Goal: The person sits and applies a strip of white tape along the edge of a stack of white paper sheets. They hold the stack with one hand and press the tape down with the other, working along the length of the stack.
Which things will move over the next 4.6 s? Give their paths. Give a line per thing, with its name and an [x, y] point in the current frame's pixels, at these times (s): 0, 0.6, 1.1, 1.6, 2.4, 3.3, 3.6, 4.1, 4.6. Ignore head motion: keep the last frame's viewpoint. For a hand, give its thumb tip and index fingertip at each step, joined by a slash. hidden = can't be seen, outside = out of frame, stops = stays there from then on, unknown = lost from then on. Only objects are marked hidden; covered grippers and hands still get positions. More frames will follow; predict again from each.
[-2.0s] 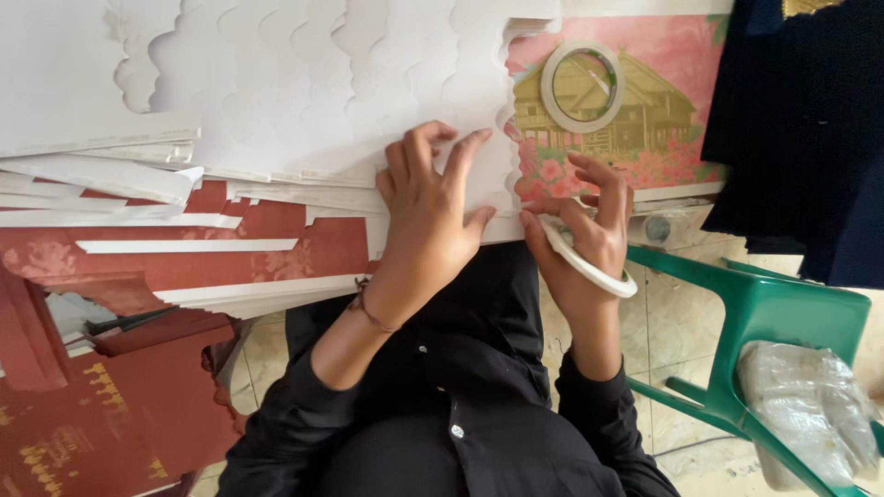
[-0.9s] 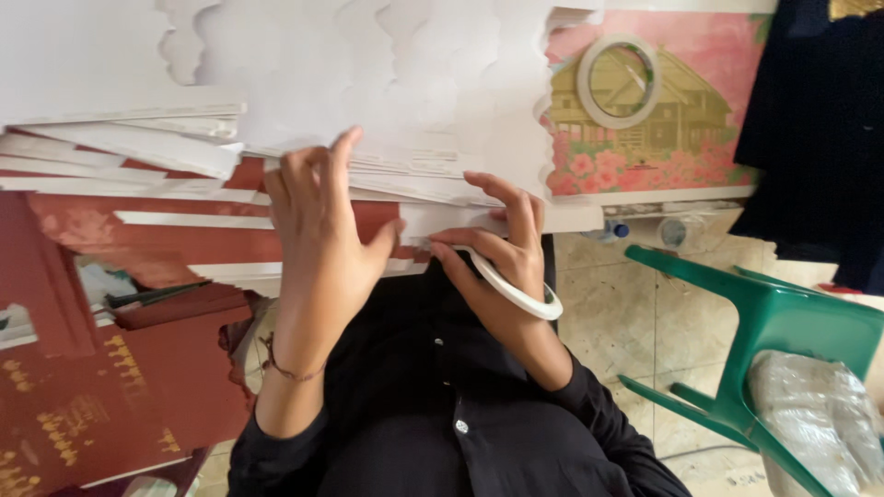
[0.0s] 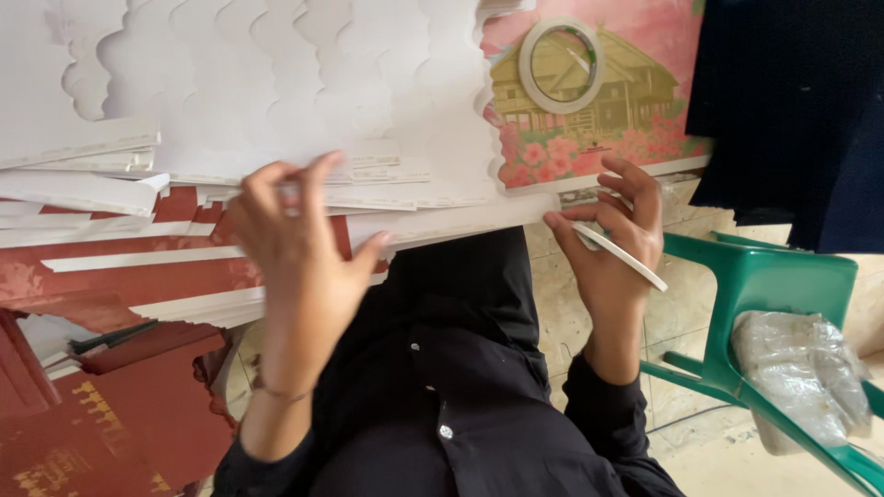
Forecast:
white tape roll: [619, 255] [636, 260] [574, 245] [579, 255] [575, 271] [446, 272] [449, 289] [608, 254] [641, 270]
stack of white scalloped paper sheets: [345, 113] [343, 101] [337, 105] [339, 111] [334, 112] [312, 115] [322, 119] [340, 112] [333, 114]
left hand: [396, 237]/[333, 159] [284, 217]/[342, 181] [449, 194]/[446, 144] [489, 201]/[480, 127] [491, 202]/[483, 136] [332, 224]/[288, 155] [353, 232]/[297, 154] [353, 236]/[304, 159] [265, 218]/[307, 154]
right hand: [548, 211]/[563, 216] [570, 197]/[585, 196] [512, 202]/[514, 198] [523, 200]/[530, 196] [516, 214]/[522, 212] [366, 238]/[366, 238] [374, 240]/[371, 208] [538, 207]/[555, 210] [574, 199]/[590, 198]

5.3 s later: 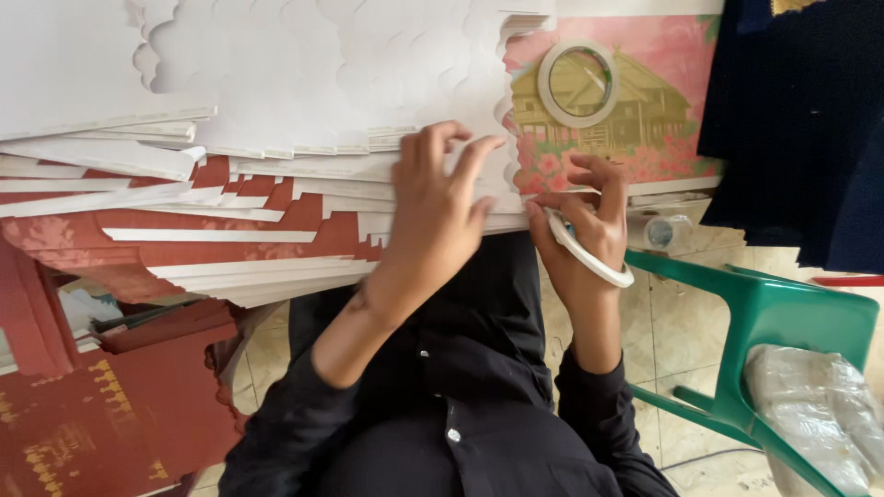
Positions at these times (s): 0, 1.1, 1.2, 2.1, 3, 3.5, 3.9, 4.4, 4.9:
white tape roll: [588, 250] [509, 276] [478, 272] [622, 259] [615, 232] [604, 236] [598, 247] [601, 254] [586, 270]
stack of white scalloped paper sheets: [362, 105] [359, 116] [351, 112] [369, 113] [366, 84] [367, 98] [367, 100] [367, 107] [365, 112]
left hand: [483, 204]/[495, 143] [372, 198]/[325, 120] [363, 219]/[316, 140] [370, 229]/[326, 150] [340, 127]/[347, 125] [513, 200]/[508, 124] [525, 209]/[519, 183] [517, 219]/[512, 196] [521, 216]/[507, 203]
right hand: [533, 200]/[539, 194] [435, 234]/[436, 228] [399, 233]/[401, 233] [553, 210]/[571, 212] [550, 172]/[564, 175] [545, 195]/[556, 190] [549, 195]/[553, 192] [545, 211]/[552, 210] [538, 222]/[543, 218]

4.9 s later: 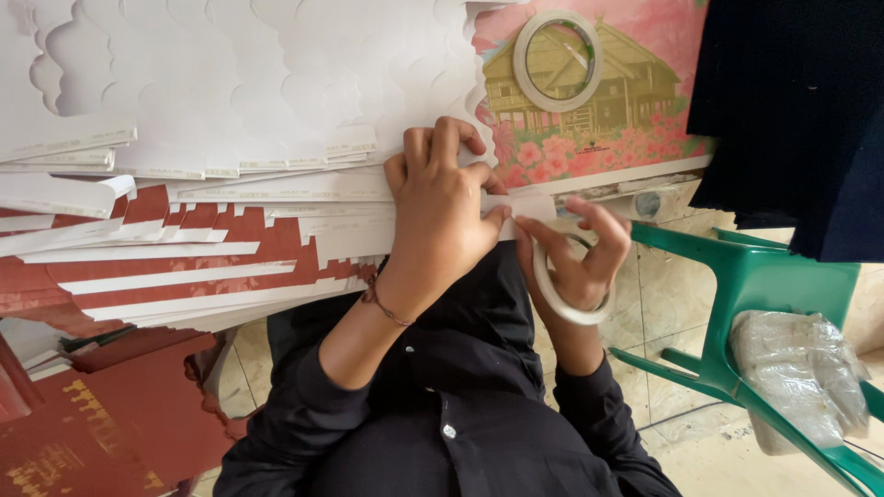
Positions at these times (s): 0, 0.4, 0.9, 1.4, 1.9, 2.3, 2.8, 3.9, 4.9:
white tape roll: [572, 277] [584, 297] [413, 303] [440, 306] [602, 277] [614, 298] [514, 292] [578, 284] [582, 293]
stack of white scalloped paper sheets: [320, 113] [312, 121] [293, 125] [305, 124] [315, 126] [307, 131] [295, 139] [301, 152] [322, 132]
left hand: [502, 217]/[486, 205] [413, 185]/[419, 158] [316, 249]/[276, 185] [320, 250]/[271, 186] [320, 253]/[272, 193] [305, 241]/[283, 203] [221, 224]/[230, 205] [321, 246]/[276, 199] [373, 249]/[309, 197]
right hand: [520, 225]/[524, 222] [529, 227]/[530, 220] [332, 256]/[329, 261] [359, 259]/[363, 221] [538, 223]/[550, 227] [536, 254]/[571, 277] [427, 252]/[459, 268] [498, 246]/[532, 263] [519, 228]/[536, 236]

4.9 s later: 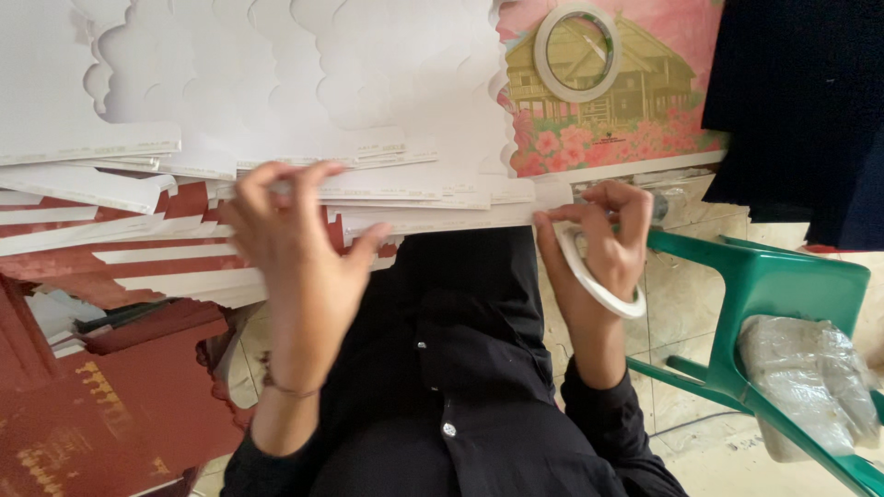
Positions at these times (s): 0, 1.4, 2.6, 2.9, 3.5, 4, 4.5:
white tape roll: [601, 272] [606, 231] [601, 275] [610, 272] [451, 273] [591, 247] [627, 234]
stack of white scalloped paper sheets: [352, 108] [348, 96] [346, 99] [345, 93] [323, 101] [344, 102] [352, 102]
left hand: [394, 228]/[336, 173] [508, 193]/[508, 112] [520, 179]/[508, 171] [499, 146]/[497, 97] [347, 213]/[284, 134] [367, 223]/[298, 124] [357, 224]/[302, 126]
right hand: [539, 208]/[555, 217] [546, 178]/[545, 176] [552, 208]/[555, 210] [565, 206]/[562, 183] [375, 211]/[372, 217] [516, 201]/[535, 198] [550, 195]/[573, 198]

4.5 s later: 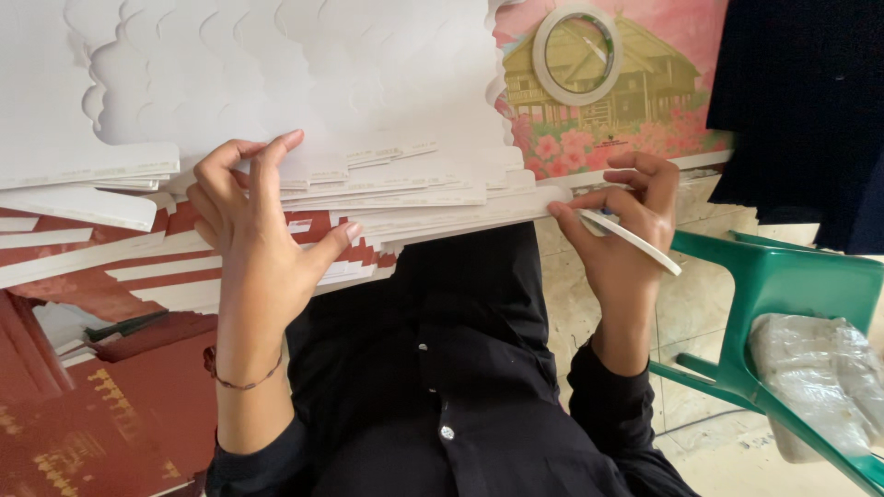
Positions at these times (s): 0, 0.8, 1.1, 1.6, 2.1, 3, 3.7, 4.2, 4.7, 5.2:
white tape roll: [630, 240] [645, 248] [632, 223] [616, 234] [631, 292] [465, 276] [646, 241] [643, 240] [607, 244] [612, 242]
stack of white scalloped paper sheets: [348, 113] [342, 96] [342, 105] [348, 102] [344, 106] [339, 106] [350, 105] [347, 96] [335, 105] [344, 99]
left hand: [356, 235]/[298, 140] [258, 190]/[321, 144] [272, 208]/[318, 143] [525, 201]/[521, 182] [526, 200]/[521, 182] [375, 229]/[320, 144] [378, 234]/[332, 151] [501, 213]/[470, 120] [303, 157]/[323, 156] [504, 205]/[497, 177]
right hand: [551, 201]/[574, 205] [574, 177]/[595, 186] [558, 184]/[568, 185] [553, 190]/[561, 186] [578, 229]/[593, 240] [386, 228]/[390, 230] [569, 195]/[586, 194] [575, 182]/[588, 186] [534, 190]/[545, 191] [546, 187]/[561, 163]

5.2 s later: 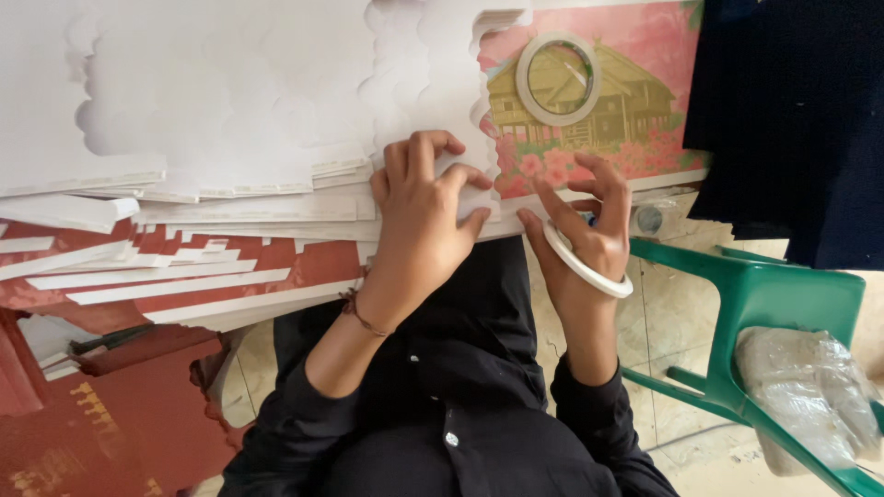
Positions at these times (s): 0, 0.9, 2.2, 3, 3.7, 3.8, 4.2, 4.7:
white tape roll: [587, 258] [499, 286] [456, 277] [640, 252] [660, 259] [637, 258] [590, 248] [574, 252]
stack of white scalloped paper sheets: [329, 119] [330, 138] [312, 129] [357, 114] [340, 117] [336, 114] [338, 105] [333, 106]
left hand: [486, 221]/[478, 194] [370, 224]/[330, 156] [345, 247]/[292, 172] [379, 252]/[321, 164] [324, 236]/[341, 195] [324, 249]/[339, 196] [258, 222]/[272, 173] [485, 214]/[473, 140]
right hand: [524, 205]/[538, 182] [423, 252]/[428, 251] [377, 250]/[385, 252] [567, 207]/[582, 211] [590, 199]/[606, 202] [567, 197]/[585, 202] [527, 206]/[526, 204] [513, 203]/[520, 201]

